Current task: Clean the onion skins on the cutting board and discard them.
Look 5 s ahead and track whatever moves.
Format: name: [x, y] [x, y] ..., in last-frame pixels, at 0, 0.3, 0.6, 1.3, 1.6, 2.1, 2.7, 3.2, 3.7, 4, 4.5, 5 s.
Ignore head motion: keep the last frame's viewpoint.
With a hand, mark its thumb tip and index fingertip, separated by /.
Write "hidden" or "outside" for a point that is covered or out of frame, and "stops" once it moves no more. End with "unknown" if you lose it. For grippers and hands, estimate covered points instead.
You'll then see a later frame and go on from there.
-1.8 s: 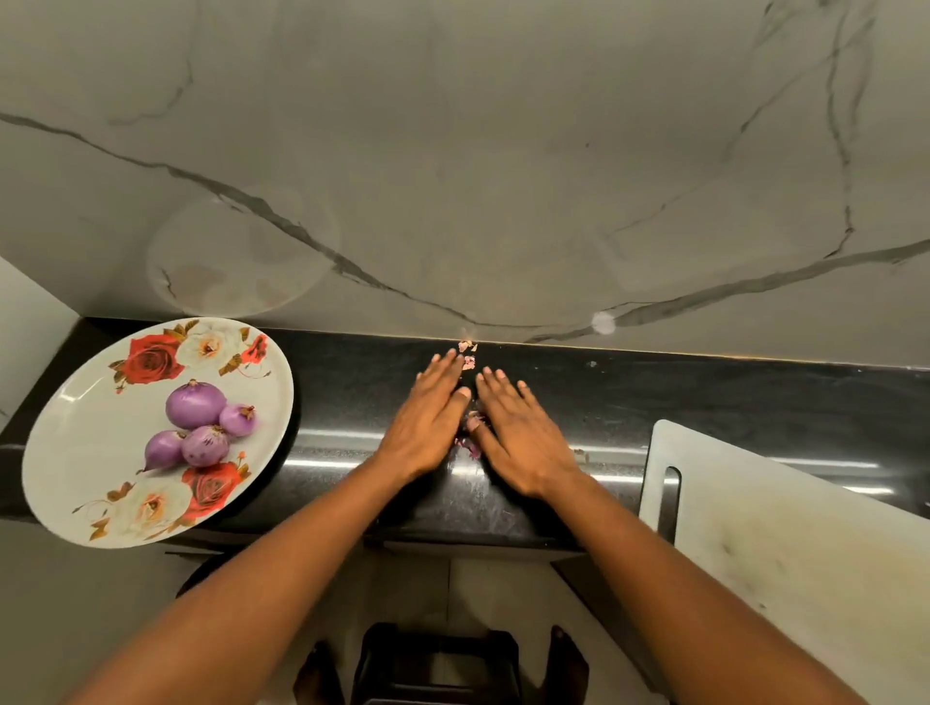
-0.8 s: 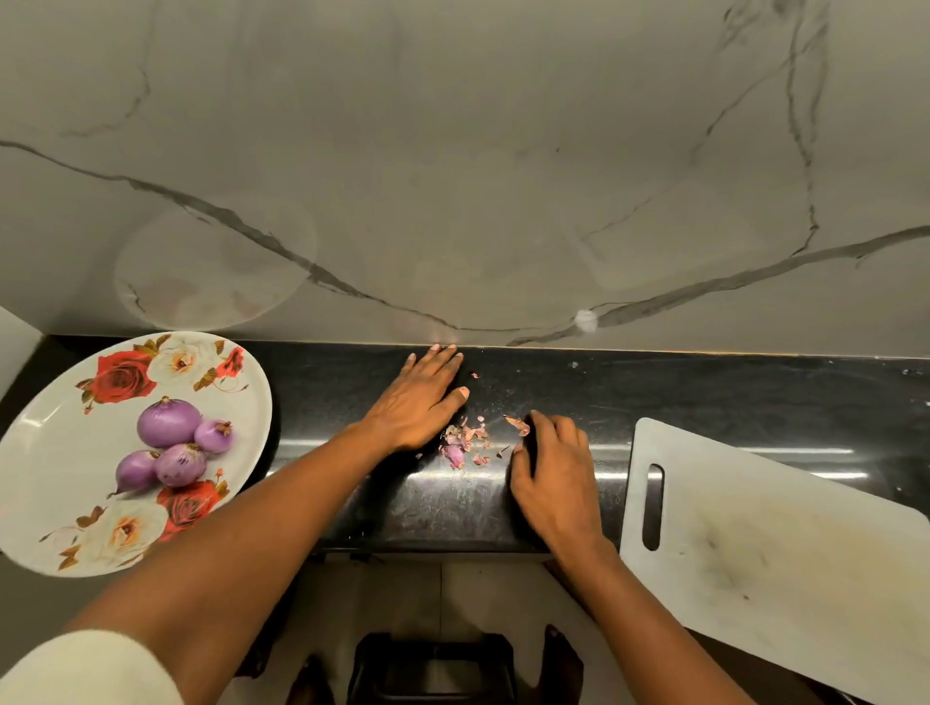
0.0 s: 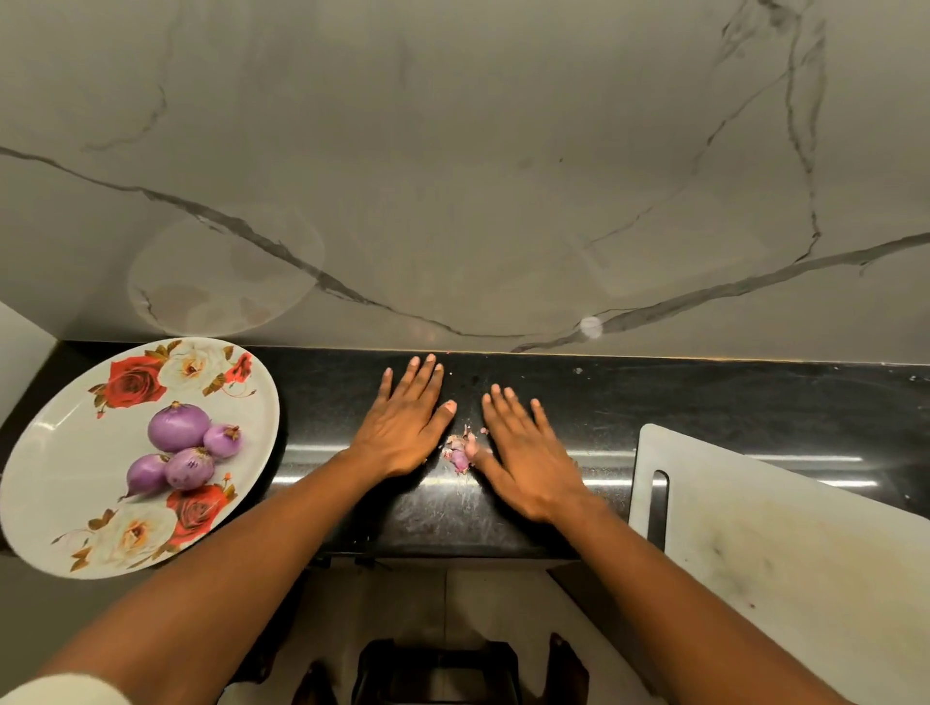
onion skin scraps: [461, 452] [471, 464] [455, 462] [451, 469] [450, 474] [448, 482] [452, 518] [432, 571] [421, 580] [414, 586] [402, 596] [389, 607]
left hand: [449, 402]/[437, 364] [475, 464]/[484, 420] [431, 410]/[424, 372] [382, 476]/[403, 445] [386, 484]/[411, 470] [425, 539]/[481, 598] [408, 509]/[484, 541] [405, 500]/[474, 527] [406, 501]/[475, 538] [417, 507]/[477, 546] [423, 514]/[480, 558] [379, 562]/[428, 568]
right hand: [470, 443]/[487, 394] [510, 422]/[512, 387] [458, 485]/[460, 430] [457, 464]/[464, 413] [435, 497]/[429, 440] [446, 511]/[443, 439] [440, 540]/[435, 459] [435, 583]/[416, 507] [443, 620]/[418, 552] [431, 649]/[409, 571] [451, 646]/[426, 578] [441, 577]/[430, 548]

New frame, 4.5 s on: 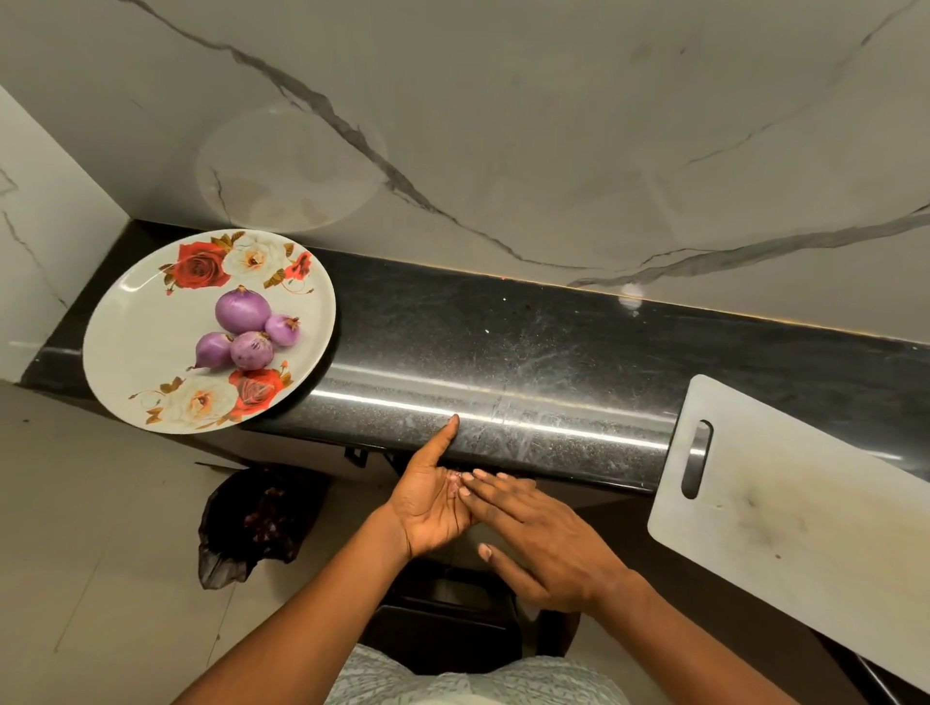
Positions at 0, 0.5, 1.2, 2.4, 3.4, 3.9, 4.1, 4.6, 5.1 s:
onion skin scraps: [438, 494] [425, 502] [205, 568] [232, 519] hidden hidden hidden hidden hidden
left hand: [466, 424]/[514, 475] [423, 459]/[467, 473] [175, 563]/[211, 522] [211, 531]/[230, 510] [119, 532]/[147, 499] [352, 412]/[391, 399] [510, 394]/[544, 391] [679, 496]/[684, 494] [670, 503]/[683, 488]
right hand: [483, 540]/[466, 479] [482, 479]/[473, 452] [241, 513]/[200, 527] [245, 501]/[228, 518] [210, 486]/[182, 493] [488, 414]/[450, 399] [627, 421]/[603, 392] [805, 507]/[818, 481] [837, 546]/[874, 523]

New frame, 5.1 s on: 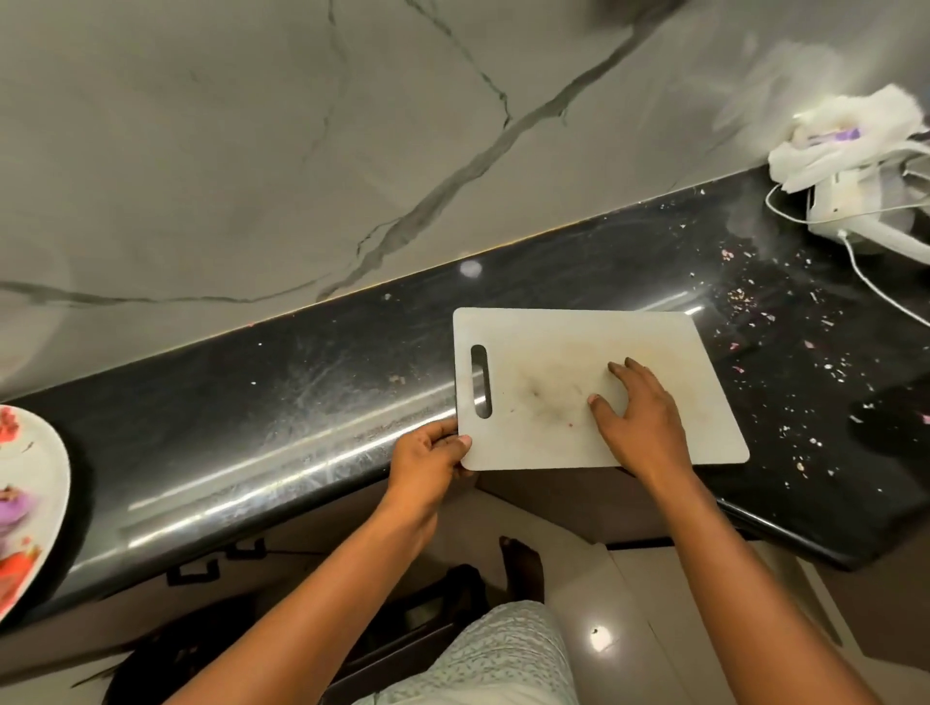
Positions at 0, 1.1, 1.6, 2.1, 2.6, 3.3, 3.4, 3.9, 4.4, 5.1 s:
white plastic cutting board: [593, 387] [301, 397] [300, 399] [291, 399] stops
small peeled onion: [9, 506] [9, 506] [9, 506] [9, 506] [9, 506] [8, 479] [24, 470] [273, 398] [286, 399] [281, 402]
medium pale peeled onion: outside outside outside outside outside outside outside [204, 426] [244, 417] [244, 411]
left hand: [463, 444]/[470, 425] [161, 505]/[168, 483] [160, 501]/[154, 486] [111, 488]/[96, 470] outside outside outside [209, 424]/[183, 408] [250, 412]/[218, 397] outside
right hand: [596, 400]/[615, 367] [431, 364]/[444, 346] [424, 375]/[440, 356] [348, 371]/[354, 348] outside outside [5, 496]/outside [249, 404]/[270, 380] [266, 405]/[287, 387] [47, 419]/[55, 373]

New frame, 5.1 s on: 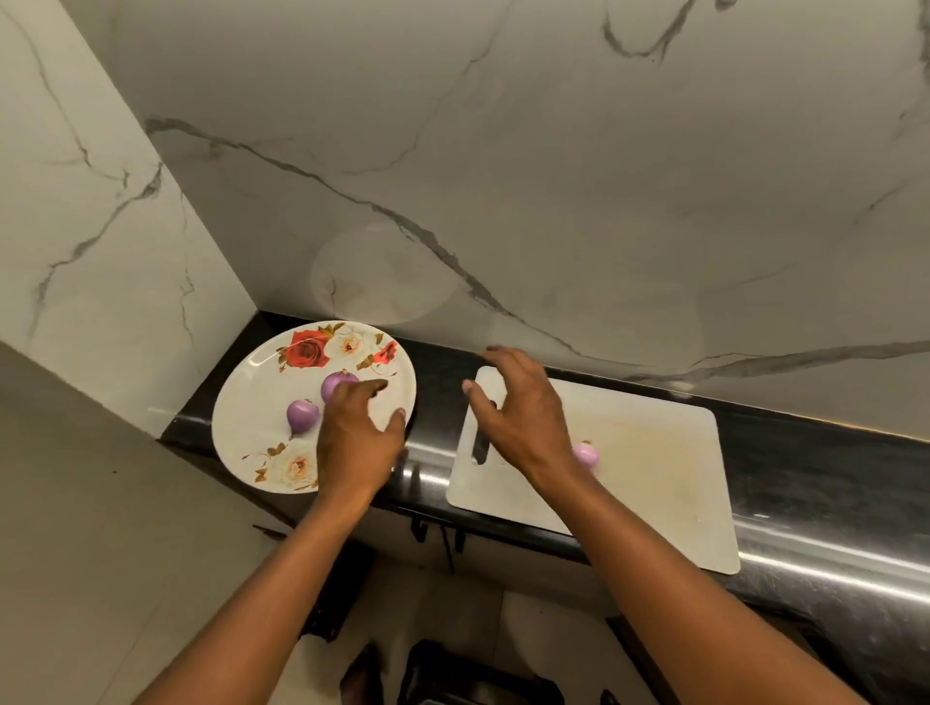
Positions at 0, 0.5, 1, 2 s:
large peeled onion: [339, 388] [339, 392] [367, 384] [681, 465]
pointed purple peeled onion: [302, 416] [297, 411] [319, 401] [635, 465]
left hand: [400, 410]/[381, 380] [309, 427]/[304, 394] [328, 412]/[316, 384] [654, 475]/[657, 451]
right hand: [469, 382]/[481, 352] [339, 421]/[317, 361] [349, 408]/[362, 360] [661, 480]/[692, 445]

